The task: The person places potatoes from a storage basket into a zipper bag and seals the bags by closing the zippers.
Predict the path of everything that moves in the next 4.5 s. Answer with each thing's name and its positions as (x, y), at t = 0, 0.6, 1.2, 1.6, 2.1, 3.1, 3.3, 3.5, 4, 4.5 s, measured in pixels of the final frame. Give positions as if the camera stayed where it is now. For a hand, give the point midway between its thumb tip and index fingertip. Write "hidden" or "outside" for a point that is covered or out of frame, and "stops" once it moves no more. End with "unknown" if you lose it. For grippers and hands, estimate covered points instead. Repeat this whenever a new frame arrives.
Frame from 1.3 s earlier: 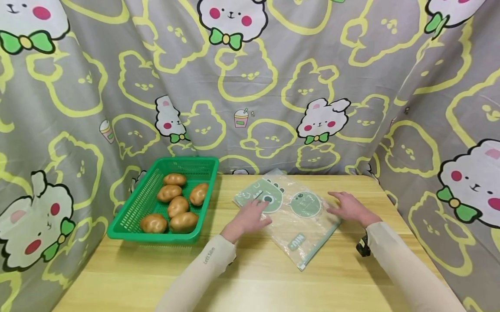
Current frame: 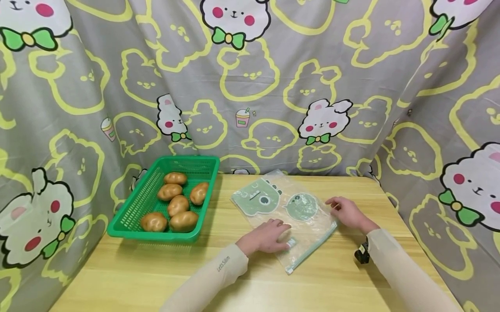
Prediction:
clear zipper bag with green print: (284, 218) (283, 215) (284, 207) (287, 199) (286, 195) (295, 198) (299, 202) stops
left hand: (292, 239) (305, 255) (295, 242) (282, 225) (274, 214) (269, 206) (270, 203) (270, 200) (264, 190) (266, 189)
right hand: (331, 208) (328, 197) (328, 194) (328, 197) (313, 212) (309, 227) (299, 230) (294, 229) (291, 217) (286, 219)

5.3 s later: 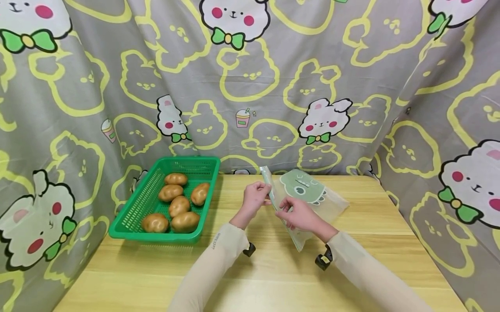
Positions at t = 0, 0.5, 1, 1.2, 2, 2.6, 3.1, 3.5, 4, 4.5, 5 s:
clear zipper bag with green print: (305, 202) (305, 203) (302, 203) (302, 203) (296, 201) (292, 196) (294, 192) (296, 191) (302, 196) (302, 200) (302, 202)
left hand: (271, 188) (273, 188) (271, 188) (267, 191) (263, 202) (260, 201) (259, 196) (260, 195) (266, 196) (258, 187) (221, 168)
right hand: (279, 213) (278, 210) (277, 206) (279, 203) (295, 188) (300, 187) (311, 181) (316, 178) (317, 180) (309, 184) (305, 186)

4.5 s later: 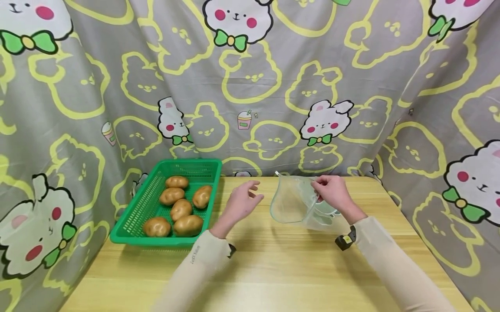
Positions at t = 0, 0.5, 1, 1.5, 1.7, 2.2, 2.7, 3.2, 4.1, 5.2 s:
brown potato: (202, 197) (202, 197) (202, 197) (202, 197) (202, 197) (202, 197) (201, 198) (201, 194) (204, 176) (259, 180)
left hand: (262, 189) (224, 170) (212, 179) (208, 186) (208, 188) (207, 190) (203, 193) (202, 191) (206, 172) (262, 175)

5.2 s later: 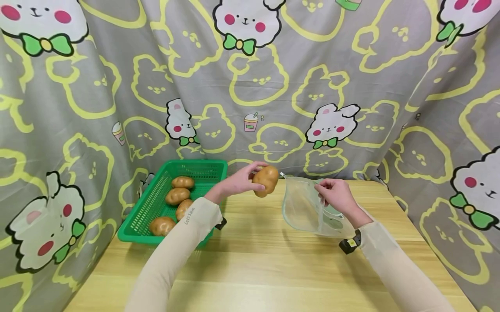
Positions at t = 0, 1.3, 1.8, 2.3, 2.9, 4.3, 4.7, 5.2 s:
brown potato: (266, 181) (296, 213) (297, 215) (310, 217) stops
left hand: (269, 177) (295, 206) (298, 207) (292, 201) (244, 199) (202, 216) (198, 218) (196, 219)

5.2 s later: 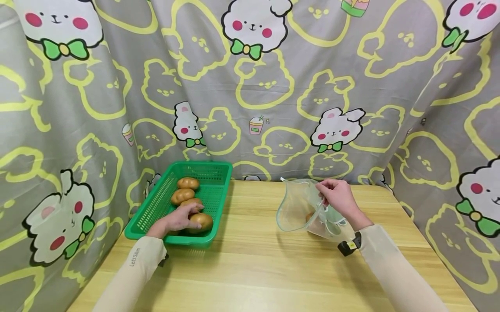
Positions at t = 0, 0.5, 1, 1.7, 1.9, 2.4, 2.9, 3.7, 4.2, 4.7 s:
brown potato: (199, 223) (199, 221) (202, 212) (219, 197) (231, 195) (259, 197) (280, 197) (296, 201) (299, 208) (307, 223)
left hand: (201, 218) (201, 219) (204, 211) (222, 195) (234, 194) (263, 195) (283, 196) (300, 201) (306, 203) (292, 194)

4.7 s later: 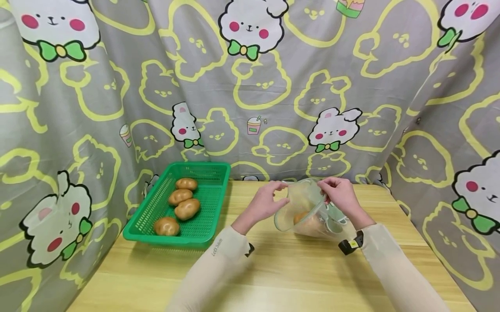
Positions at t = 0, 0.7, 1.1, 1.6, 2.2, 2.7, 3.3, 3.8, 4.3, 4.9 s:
brown potato: (187, 209) (187, 209) (187, 209) (187, 208) (187, 208) (188, 209) (190, 214) (191, 215) (192, 212) (201, 204)
left hand: (290, 194) (238, 196) (211, 203) (189, 210) (186, 209) (186, 210) (188, 214) (189, 216) (192, 213) (200, 204)

